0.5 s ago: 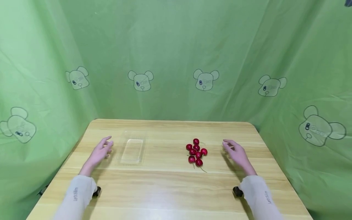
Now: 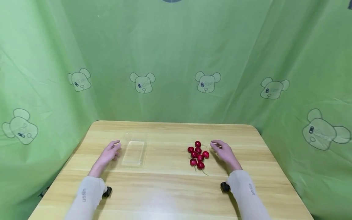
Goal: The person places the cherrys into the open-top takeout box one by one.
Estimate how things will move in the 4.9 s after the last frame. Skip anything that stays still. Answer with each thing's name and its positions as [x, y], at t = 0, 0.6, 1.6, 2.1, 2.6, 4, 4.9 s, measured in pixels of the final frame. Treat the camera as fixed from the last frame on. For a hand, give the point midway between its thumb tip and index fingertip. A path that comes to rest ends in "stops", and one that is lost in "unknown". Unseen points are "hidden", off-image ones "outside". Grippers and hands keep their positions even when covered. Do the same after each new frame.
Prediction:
red cherry: [197, 144] [197, 144] [197, 144] [198, 144] [199, 143] [182, 133] [159, 136]
left hand: [130, 142] [134, 142] [135, 143] [135, 143] [135, 144] [138, 144] [139, 144]
right hand: [219, 141] [213, 143] [210, 145] [211, 146] [211, 146] [194, 131] [171, 134]

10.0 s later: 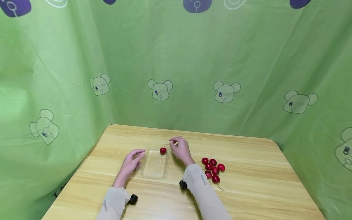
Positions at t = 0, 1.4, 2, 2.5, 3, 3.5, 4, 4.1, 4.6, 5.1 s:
red cherry: [205, 161] [205, 161] [205, 161] [205, 161] [205, 161] [204, 161] [203, 159] [203, 158] [201, 155] [197, 152]
right hand: [179, 141] [221, 152] [223, 162] [221, 164] [221, 164] [222, 161] [221, 156] [221, 155] [219, 152] [216, 149]

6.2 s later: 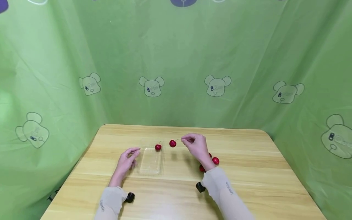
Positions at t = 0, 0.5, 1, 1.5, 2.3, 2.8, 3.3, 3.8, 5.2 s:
red cherry: [173, 144] [165, 144] [158, 144] [157, 147] [158, 150] stops
right hand: [190, 139] [182, 139] [175, 139] [172, 141] [172, 144] [171, 144] [171, 144] [172, 144] [190, 147]

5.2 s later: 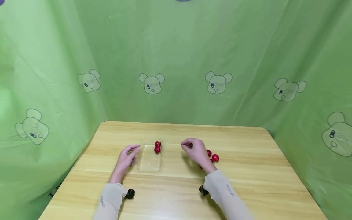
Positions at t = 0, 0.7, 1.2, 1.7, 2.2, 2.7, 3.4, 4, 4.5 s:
red cherry: [216, 158] [216, 158] [216, 158] [216, 158] [214, 157] [214, 154] [211, 151] [208, 149] [202, 148]
right hand: [190, 145] [221, 157] [224, 162] [224, 162] [226, 161] [226, 158] [224, 154] [221, 152] [216, 149]

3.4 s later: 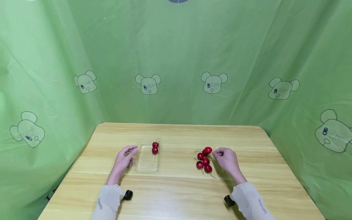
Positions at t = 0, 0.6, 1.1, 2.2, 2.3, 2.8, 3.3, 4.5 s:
red cherry: [208, 150] [205, 149] [199, 147] [184, 147] [182, 147] [177, 148] [170, 149] [156, 150]
right hand: [221, 153] [218, 151] [213, 148] [198, 146] [197, 145] [191, 146] [184, 147] [169, 147]

